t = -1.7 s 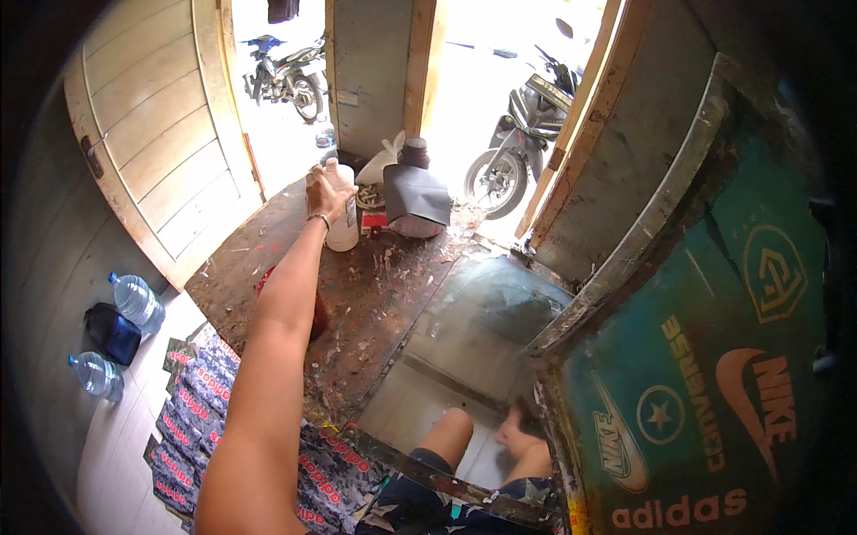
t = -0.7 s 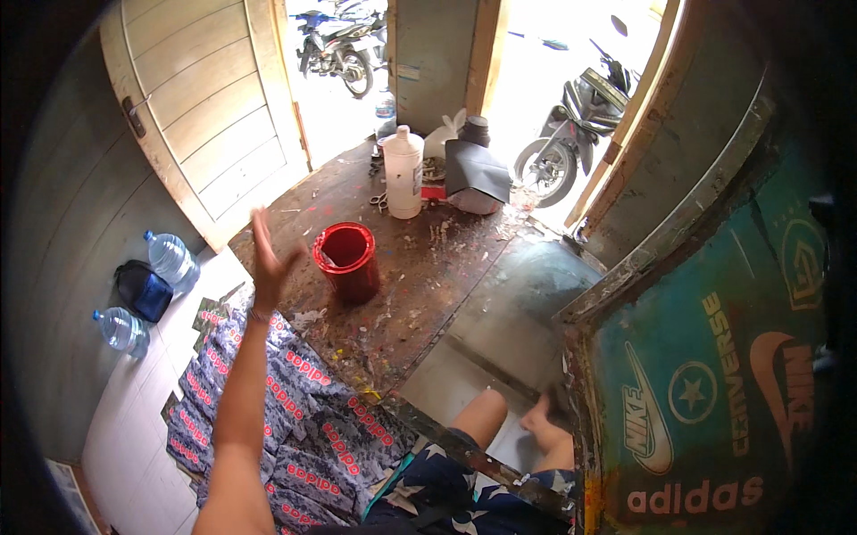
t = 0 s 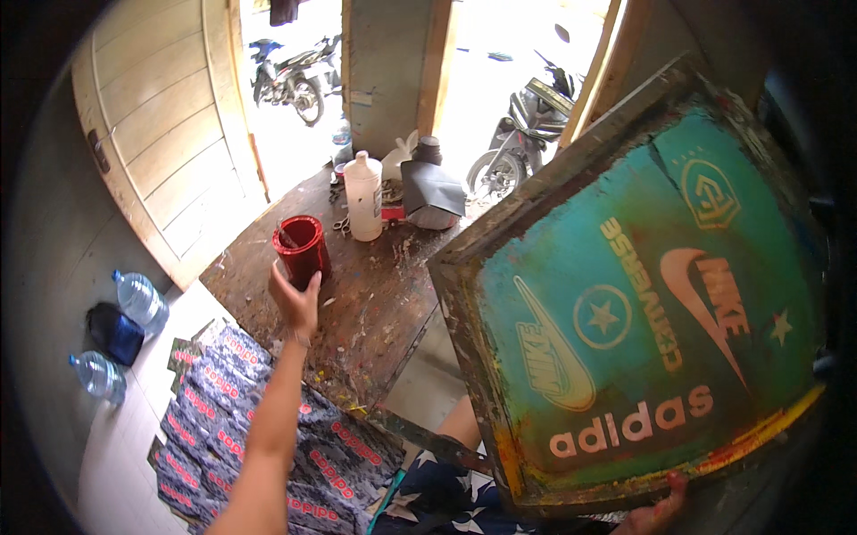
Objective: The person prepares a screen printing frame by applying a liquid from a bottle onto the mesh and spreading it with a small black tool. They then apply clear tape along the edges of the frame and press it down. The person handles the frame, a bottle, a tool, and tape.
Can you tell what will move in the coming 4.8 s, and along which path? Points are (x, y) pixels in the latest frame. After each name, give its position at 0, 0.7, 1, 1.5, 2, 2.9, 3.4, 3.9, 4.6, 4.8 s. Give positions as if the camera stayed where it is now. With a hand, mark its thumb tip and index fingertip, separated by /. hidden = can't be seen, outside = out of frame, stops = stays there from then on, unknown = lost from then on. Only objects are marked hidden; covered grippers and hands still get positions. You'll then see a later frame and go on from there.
screen printing frame with logos: (636, 308) (523, 345) (530, 365) (504, 339) (501, 345) (501, 350) (496, 347) (497, 347) (491, 331) (491, 331)
left hand: (316, 274)/(274, 263) (373, 352)/(369, 343) (402, 333)/(393, 320) (398, 296)/(387, 285) (390, 296)/(385, 286) (376, 301)/(366, 284) (389, 308)/(374, 291) (397, 307)/(378, 293) (361, 312)/(356, 297) (360, 315)/(354, 299)
right hand: (674, 471)/(686, 454) (515, 464)/(531, 445) (508, 481)/(517, 461) (488, 428)/(483, 424) (480, 429)/(460, 431) (574, 435)/(600, 421) (581, 437)/(604, 419) (578, 441)/(604, 422) (466, 222)/(484, 198) (447, 223)/(461, 194)

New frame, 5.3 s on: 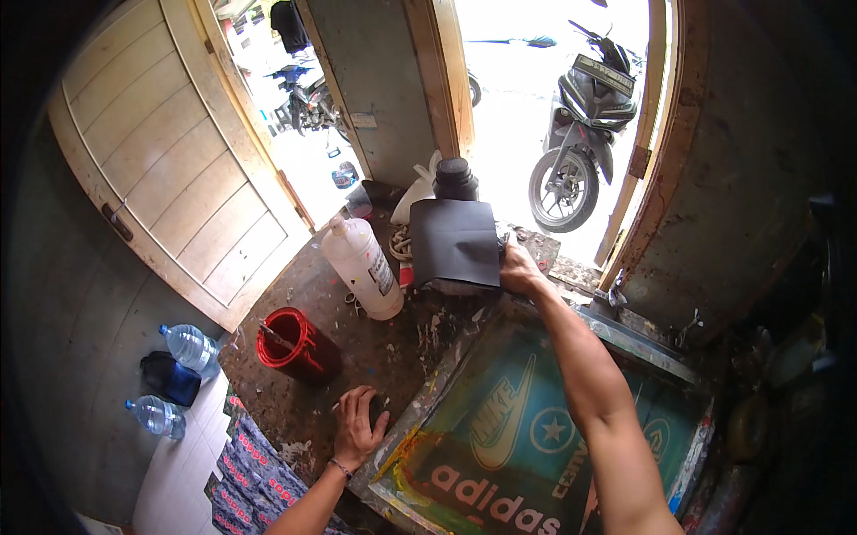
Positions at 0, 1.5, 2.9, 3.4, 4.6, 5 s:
screen printing frame with logos: (546, 435) (565, 443) (563, 432) (563, 432) (562, 427) (562, 423)
bag topped with black sheet: (455, 246) (428, 242) stops
metal hinge clamp: (613, 292) (613, 292) (613, 292) (587, 283) (601, 287) (602, 287)
metal hinge clamp: (690, 329) (690, 329) (690, 329) (679, 314) (685, 325) (689, 327)
left hand: (386, 414)/(374, 392) (388, 403)/(382, 382) (524, 344)/(521, 312) (593, 285)/(572, 277) (598, 322)/(596, 285) (603, 327)/(598, 289)
right hand: (484, 261)/(487, 240) (672, 504)/(709, 476) (714, 422)/(733, 398) (658, 323)/(672, 324) (667, 355)/(678, 319) (671, 355)/(681, 322)

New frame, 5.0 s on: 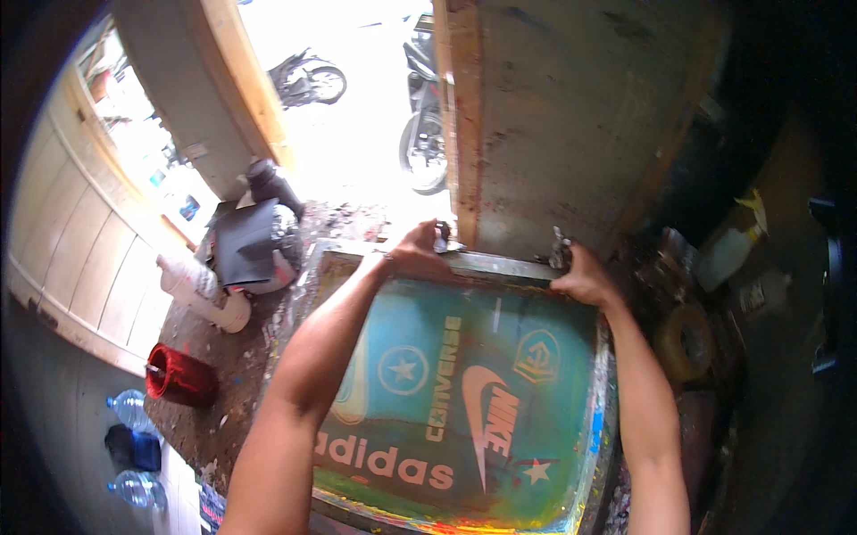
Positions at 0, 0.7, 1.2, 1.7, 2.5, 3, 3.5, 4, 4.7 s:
left hand: (456, 278)/(445, 239) (449, 271)/(437, 241) (449, 263)/(442, 240) (443, 275)/(442, 235) (445, 277)/(441, 241) (452, 257)/(448, 244) (460, 261)/(449, 249) (459, 257)/(444, 245) (453, 253)/(447, 235)
right hand: (552, 287)/(558, 249) (545, 287)/(557, 259) (548, 286)/(561, 257) (550, 287)/(558, 259) (551, 287)/(559, 260) (544, 200)/(552, 175) (449, 228)/(456, 236) (437, 230)/(455, 226) (433, 223)/(454, 222)

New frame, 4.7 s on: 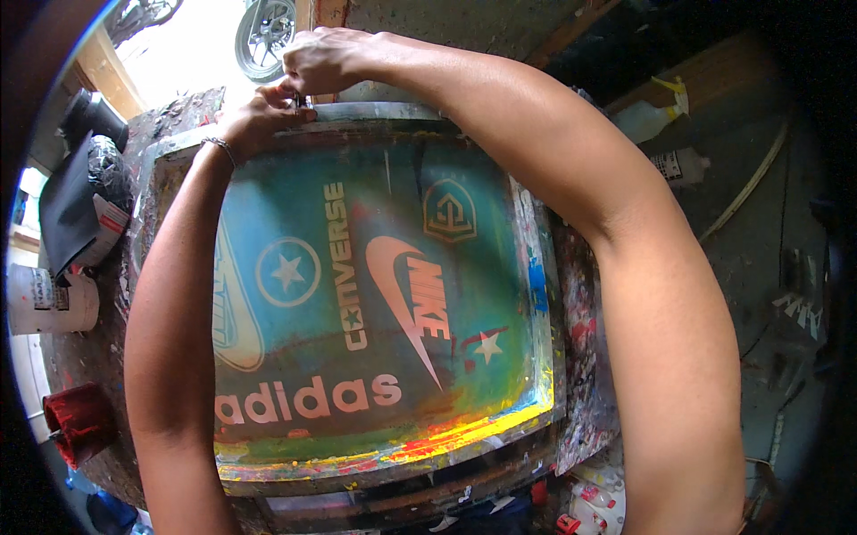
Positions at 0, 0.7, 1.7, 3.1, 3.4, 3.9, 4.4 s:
screen printing frame with logos: (351, 288) (351, 288) (351, 288) (335, 267) (332, 268) (348, 264) (329, 256)
left hand: (314, 118)/(301, 102) (323, 116)/(314, 104) (323, 128)/(296, 116) (276, 440)/(238, 406) (279, 440)/(242, 406) (266, 442)/(231, 412) (481, 173)/(464, 124)
right hand: (284, 88)/(311, 82) (294, 78)/(312, 78) (298, 99)/(319, 85) (327, 67)/(354, 75) (329, 61)/(365, 71) (322, 66)/(362, 75) (465, 77)/(473, 81)

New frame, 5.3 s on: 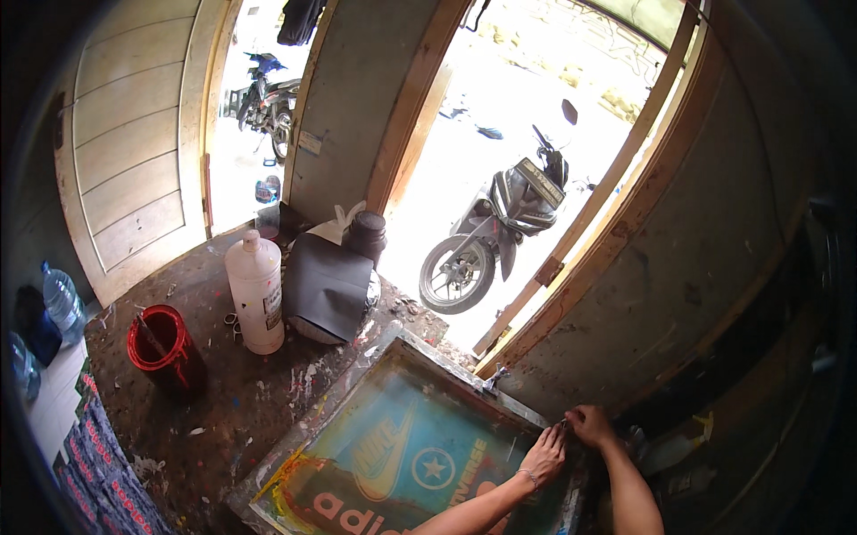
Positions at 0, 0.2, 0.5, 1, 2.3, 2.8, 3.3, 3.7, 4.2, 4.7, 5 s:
screen printing frame with logos: (435, 468) (435, 468) (435, 468) (435, 468) (435, 468) (435, 468) (435, 468) (435, 468) (435, 468) (435, 468) (448, 486)
metal hinge clamp: (565, 424) (565, 423) (569, 423) (561, 425) (548, 423) (563, 419) stops
left hand: (559, 457)/(562, 436) (558, 456)/(561, 435) (561, 456)/(562, 437) (554, 459)/(557, 437) (545, 457)/(548, 434) (544, 461)/(555, 432) (540, 468)/(553, 433) (541, 462)/(553, 432) (543, 464)/(553, 435) (488, 514)/(512, 490) outside
right hand: (568, 412)/(573, 416) (568, 412)/(577, 417) (575, 408)/(573, 422) (561, 420)/(575, 420) (553, 397)/(553, 402) (566, 425)/(563, 404) (554, 421)/(557, 414) (556, 418)/(560, 415) (554, 416)/(562, 416) (560, 413)/(566, 418) (561, 406)/(565, 416)

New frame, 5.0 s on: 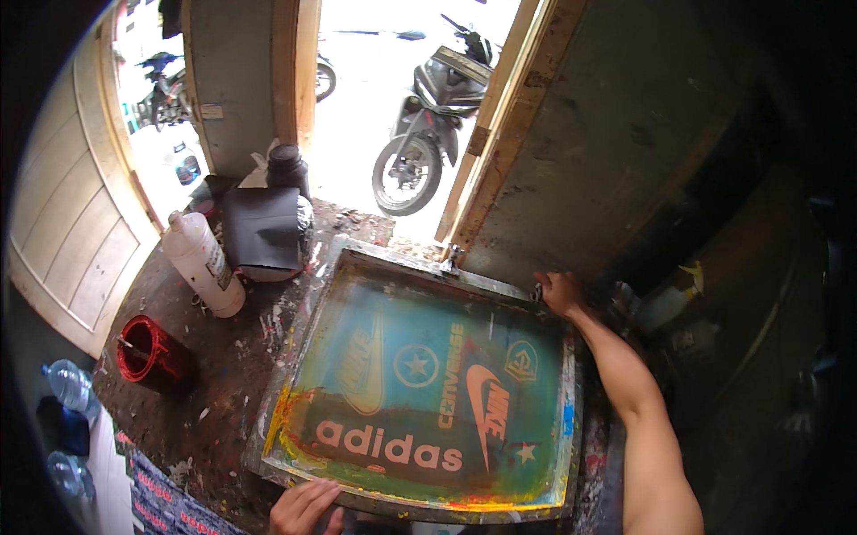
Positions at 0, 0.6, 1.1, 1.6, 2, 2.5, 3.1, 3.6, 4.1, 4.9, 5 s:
screen printing frame with logos: (439, 381) (437, 381) (431, 376) (429, 382) (439, 389) (462, 402) stops
black cloth rag: hidden hidden hidden hidden (668, 485) (635, 465) (665, 485) (674, 501) (669, 519) (696, 506) (700, 505)
left hand: (345, 512)/(341, 489) (364, 515)/(357, 484) (351, 499)/(351, 479) (342, 499)/(342, 477) (443, 520)/(456, 492) outside/(499, 527) outside (667, 508)/(673, 492) (663, 493)/(663, 504) (633, 523)/(634, 511) (637, 534)/(646, 513)
right hand: (536, 274)/(543, 284) (537, 274)/(551, 282) (589, 380)/(591, 373) (633, 468)/(635, 463) outside/(625, 534) (635, 472)/(639, 470) (677, 475)/(674, 473) (686, 485)/(683, 487) (682, 504)/(682, 499) (709, 485)/(708, 481) (710, 487)/(711, 478)

